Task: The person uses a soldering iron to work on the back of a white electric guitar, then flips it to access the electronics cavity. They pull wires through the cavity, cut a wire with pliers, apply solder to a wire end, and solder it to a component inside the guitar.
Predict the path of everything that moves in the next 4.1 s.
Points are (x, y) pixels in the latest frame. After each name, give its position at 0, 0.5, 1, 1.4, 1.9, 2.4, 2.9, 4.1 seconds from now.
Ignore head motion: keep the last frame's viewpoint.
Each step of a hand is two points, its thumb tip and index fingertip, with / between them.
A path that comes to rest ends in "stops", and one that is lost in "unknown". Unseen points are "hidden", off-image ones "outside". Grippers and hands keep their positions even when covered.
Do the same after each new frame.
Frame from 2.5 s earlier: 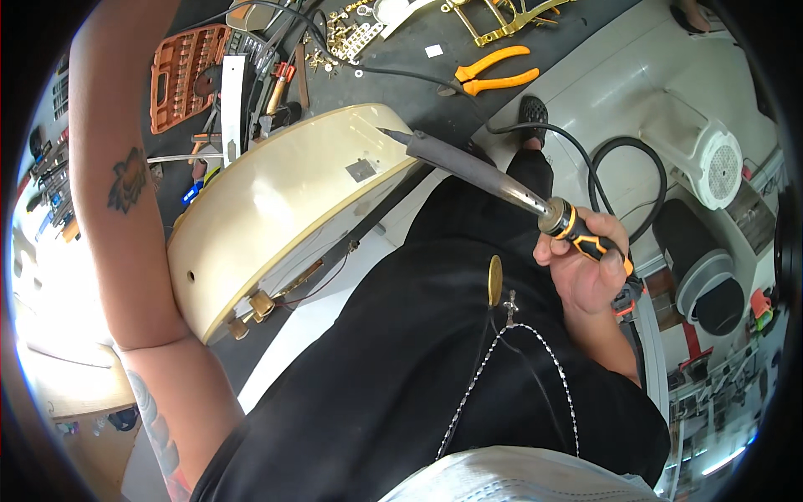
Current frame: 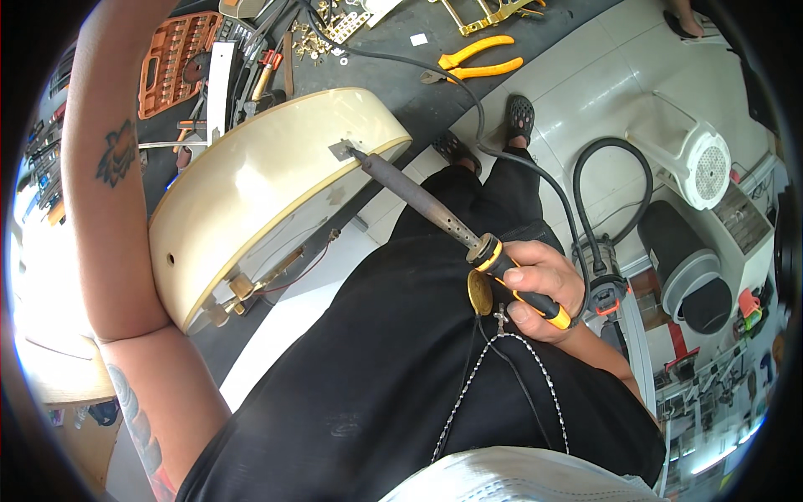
black and yellow soldering iron: (464, 237) (463, 241) (463, 245) (468, 238) (473, 237) (471, 240) (472, 240) (476, 224)
right hand: (507, 309)/(501, 276) (501, 309)/(497, 287) (498, 307)/(492, 294) (509, 310)/(502, 276) (513, 312)/(508, 276) (511, 308)/(506, 277) (509, 306)/(505, 276) (532, 292)/(518, 248)

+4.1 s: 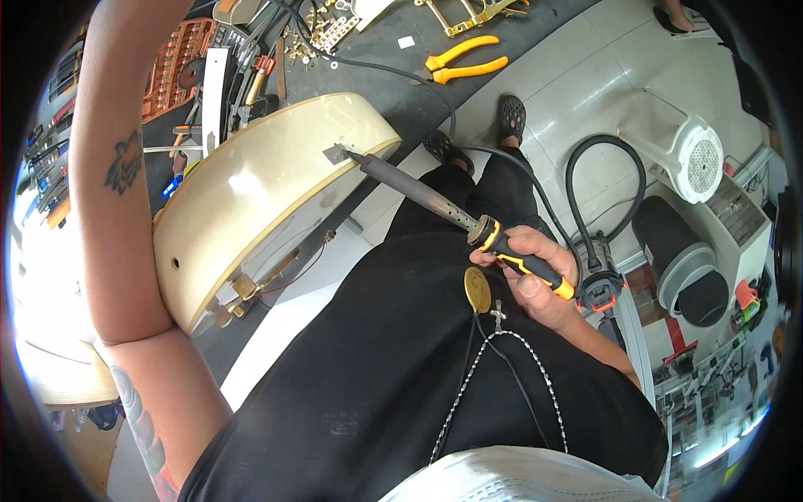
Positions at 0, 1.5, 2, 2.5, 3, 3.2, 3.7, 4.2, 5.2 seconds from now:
black and yellow soldering iron: (464, 222) (464, 235) (462, 239) (460, 241) (463, 238) (462, 237) (461, 235) (459, 242) (463, 245)
right hand: (521, 287)/(506, 244) (510, 306)/(498, 265) (502, 306)/(497, 272) (500, 306)/(494, 277) (505, 303)/(496, 271) (509, 303)/(500, 265) (505, 304)/(497, 267) (491, 298)/(491, 280) (502, 301)/(497, 285)

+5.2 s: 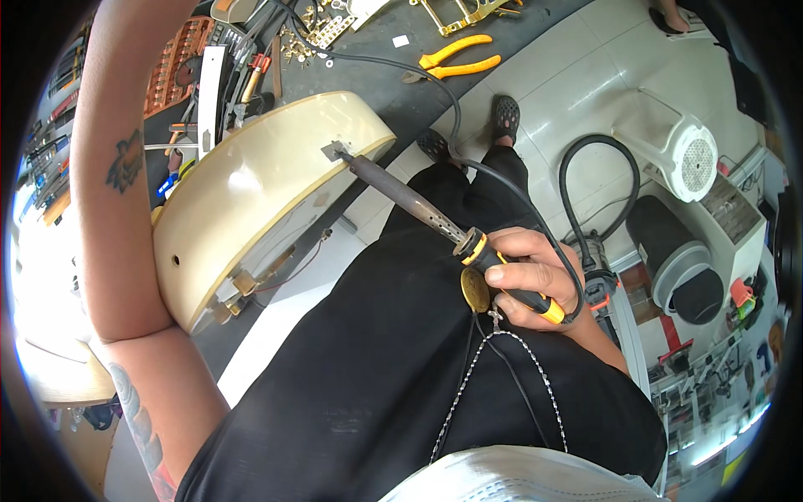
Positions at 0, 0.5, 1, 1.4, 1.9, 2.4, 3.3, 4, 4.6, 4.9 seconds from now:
black and yellow soldering iron: (454, 235) (455, 230) (454, 228) (468, 213) outside (71, 145) (93, 203) (112, 194) stops
white electric guitar: (266, 203) (264, 202) (262, 202) (265, 206) (348, 170) (348, 170) (348, 170) (348, 170) (231, 260) (265, 233)
right hand: (494, 291)/(487, 273) (491, 286)/(486, 266) (493, 286)/(489, 261) (519, 275)/(510, 236) outside (52, 148)/(63, 130) (95, 214)/(95, 196) (117, 198)/(120, 176) (330, 105)/(329, 78) (372, 134)/(365, 97)

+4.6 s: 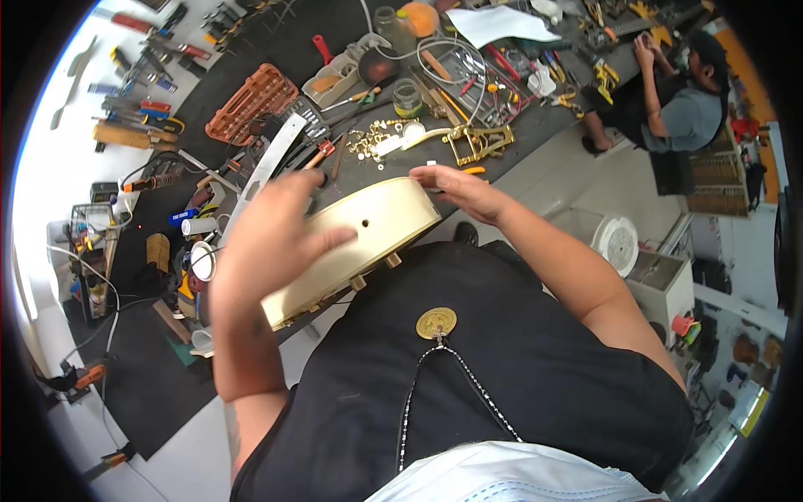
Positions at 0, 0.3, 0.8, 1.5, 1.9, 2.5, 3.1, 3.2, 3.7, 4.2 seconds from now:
white electric guitar: (339, 255) (349, 256) (341, 255) (343, 255) (354, 247) (333, 255) (319, 267) (327, 256) (326, 254) (307, 274)
left hand: (342, 215)/(314, 178) (361, 243)/(328, 220) (348, 240)/(321, 219) (343, 239)/(322, 219) (344, 230)/(323, 214) (328, 218)/(311, 210) (331, 211)/(313, 205) (333, 209)/(314, 203) (335, 197)/(317, 192) (238, 305)/(226, 296)
right hand: (439, 179)/(415, 170) (433, 209)/(416, 192) (429, 207)/(418, 199) (431, 214)/(418, 197) (442, 198)/(436, 186) (462, 240)/(431, 211) (463, 231)/(442, 208) (459, 226)/(457, 217) (454, 203)/(458, 216) (468, 220)/(472, 225)

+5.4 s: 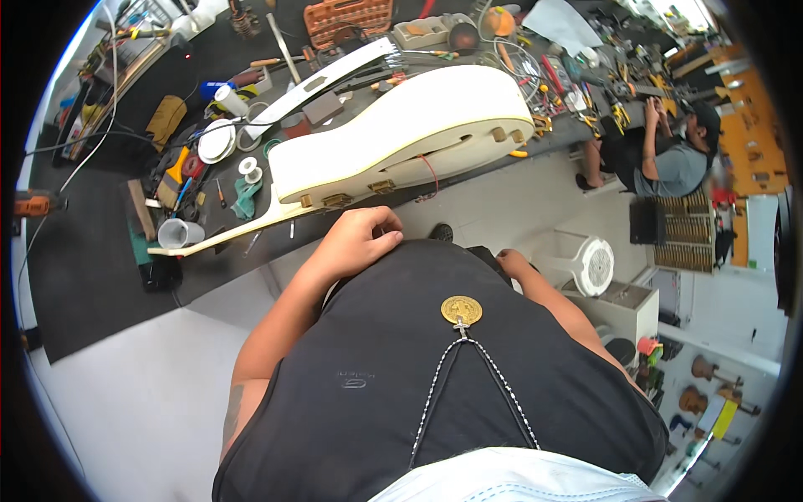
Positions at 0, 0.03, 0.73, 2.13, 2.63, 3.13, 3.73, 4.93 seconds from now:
thin metal wire: hidden hidden hidden hidden (205, 183) (255, 188) (360, 201) (319, 245)
left hand: (399, 236)/(395, 230) (400, 236)/(397, 230) (348, 261)/(346, 255) (234, 189)/(237, 188) (204, 185)/(204, 183) (62, 222)/(60, 215) (345, 218)/(343, 212) (396, 171)/(392, 167)
right hand: (493, 258)/(495, 259) (496, 264)/(498, 265) (499, 257)/(502, 259) (524, 295)/(526, 299) (512, 265)/(513, 269) (517, 212)/(520, 215) (523, 115)/(520, 82) (490, 124)/(480, 72)

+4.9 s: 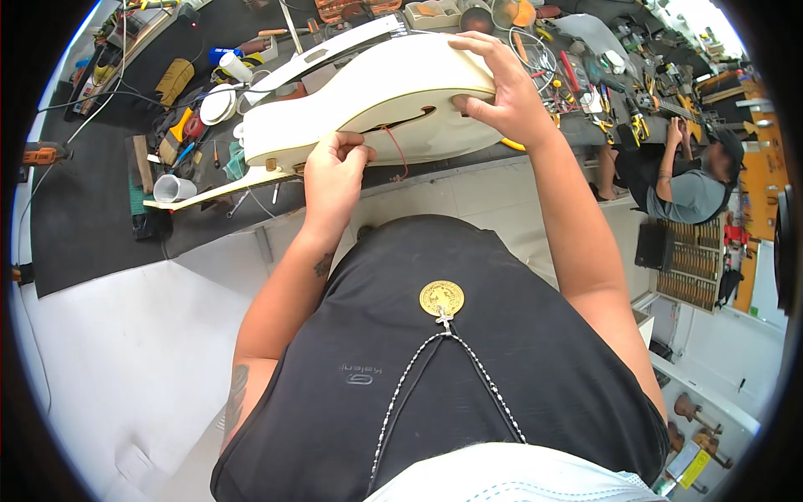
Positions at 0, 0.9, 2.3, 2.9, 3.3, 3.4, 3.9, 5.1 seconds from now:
left hand: (363, 144)/(362, 140) (367, 147)/(367, 142) (386, 143)/(386, 139) (373, 141)/(366, 146) (394, 142)/(391, 142) (390, 144)/(388, 142) (389, 138)/(377, 153) (333, 155)/(339, 141)
right hand: (463, 101)/(455, 45) (490, 103)/(485, 48) (488, 109)/(492, 52) stops

